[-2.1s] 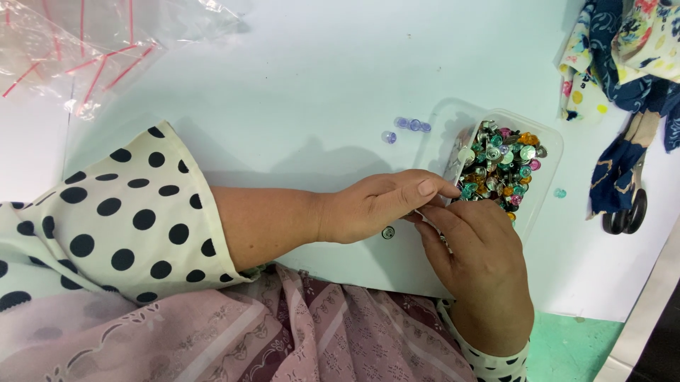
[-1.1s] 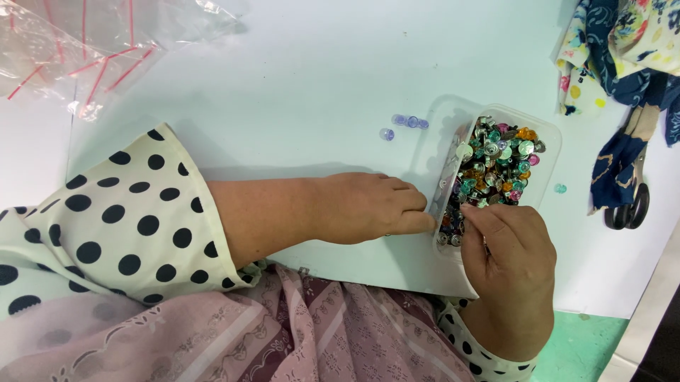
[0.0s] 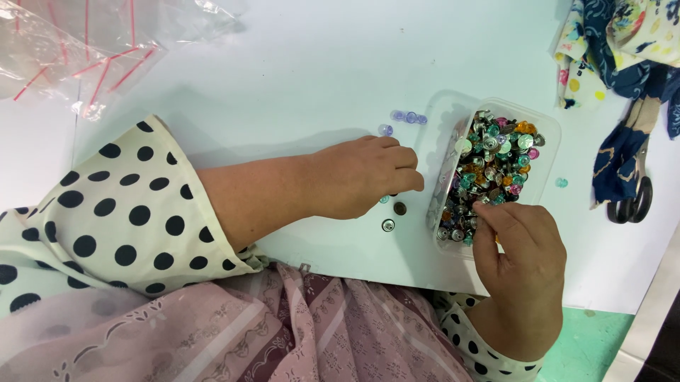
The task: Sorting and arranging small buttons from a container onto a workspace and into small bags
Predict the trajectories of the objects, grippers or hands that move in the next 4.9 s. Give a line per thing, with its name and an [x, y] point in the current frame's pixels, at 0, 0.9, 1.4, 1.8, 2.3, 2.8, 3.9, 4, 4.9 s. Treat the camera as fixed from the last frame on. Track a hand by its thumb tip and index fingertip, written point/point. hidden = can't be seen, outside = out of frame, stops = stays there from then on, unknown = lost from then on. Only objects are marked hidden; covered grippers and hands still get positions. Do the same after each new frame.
left hand: [370, 176]/[412, 189] [371, 210]/[381, 189] [366, 212]/[380, 192] [371, 189]/[374, 178] [371, 193]/[371, 203] [368, 194]/[372, 207] [377, 203]/[379, 203] [374, 202]/[376, 202] [370, 209]/[380, 199]
right hand: [486, 215]/[480, 205] [493, 217]/[486, 208] [489, 217]/[484, 206] [487, 216]/[483, 205] [481, 212]/[477, 201] [476, 213]/[466, 203] [445, 214]/[445, 209] stops

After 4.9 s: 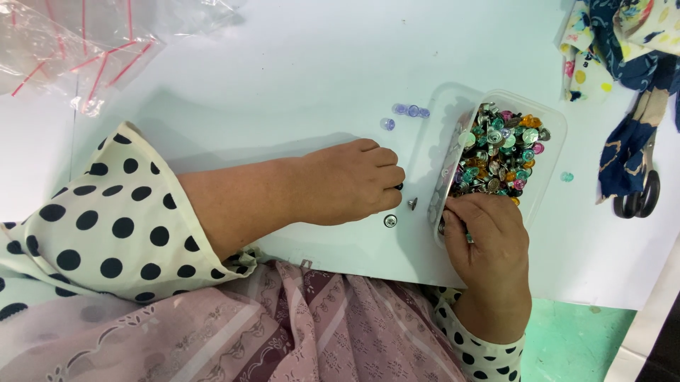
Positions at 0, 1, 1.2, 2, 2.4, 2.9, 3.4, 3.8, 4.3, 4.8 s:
right hand: [450, 207]/[448, 201] [448, 207]/[446, 201] [451, 207]/[447, 200] [448, 207]/[446, 201] [448, 207]/[446, 202] [441, 215]/[437, 211] [444, 211]/[440, 208] [446, 217]/[445, 210] [435, 225]/[440, 214] [439, 216]/[436, 210]

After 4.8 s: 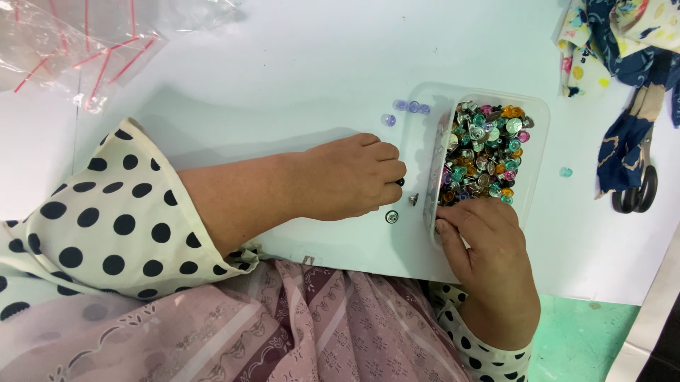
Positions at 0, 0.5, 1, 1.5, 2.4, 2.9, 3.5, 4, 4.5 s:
clear plastic tub of mixed buttons: [487, 170] [489, 166] [489, 166] [487, 169] [499, 160] [505, 159] stops
left hand: [374, 202]/[385, 188] [377, 186]/[373, 191] [378, 188]/[375, 192] [377, 189]/[374, 193] [380, 178]/[378, 182] [369, 198]/[389, 162] [375, 153]/[380, 148] [368, 109]/[388, 110] [387, 171]/[408, 163]
right hand: [440, 217]/[437, 211] [438, 233]/[437, 224] [449, 224]/[444, 208] [425, 241]/[442, 230] [445, 238]/[443, 234] [415, 214]/[403, 187] [403, 201]/[396, 185] [495, 202]/[493, 191] [569, 179]/[565, 173]

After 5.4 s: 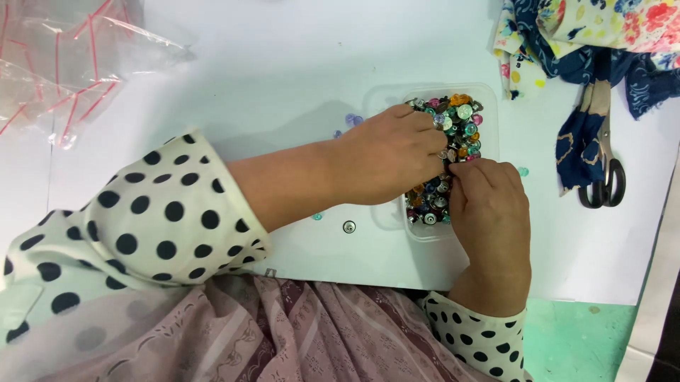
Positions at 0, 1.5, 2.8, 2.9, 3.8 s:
left hand: [433, 163]/[421, 164] [323, 211]/[323, 200] [444, 190]/[443, 200] [442, 189]/[440, 199] [285, 198]/[294, 197]
right hand: [459, 172]/[454, 167] [534, 174]/[535, 152] [518, 221]/[517, 218] [512, 219]/[511, 217] [320, 238]/[307, 233]

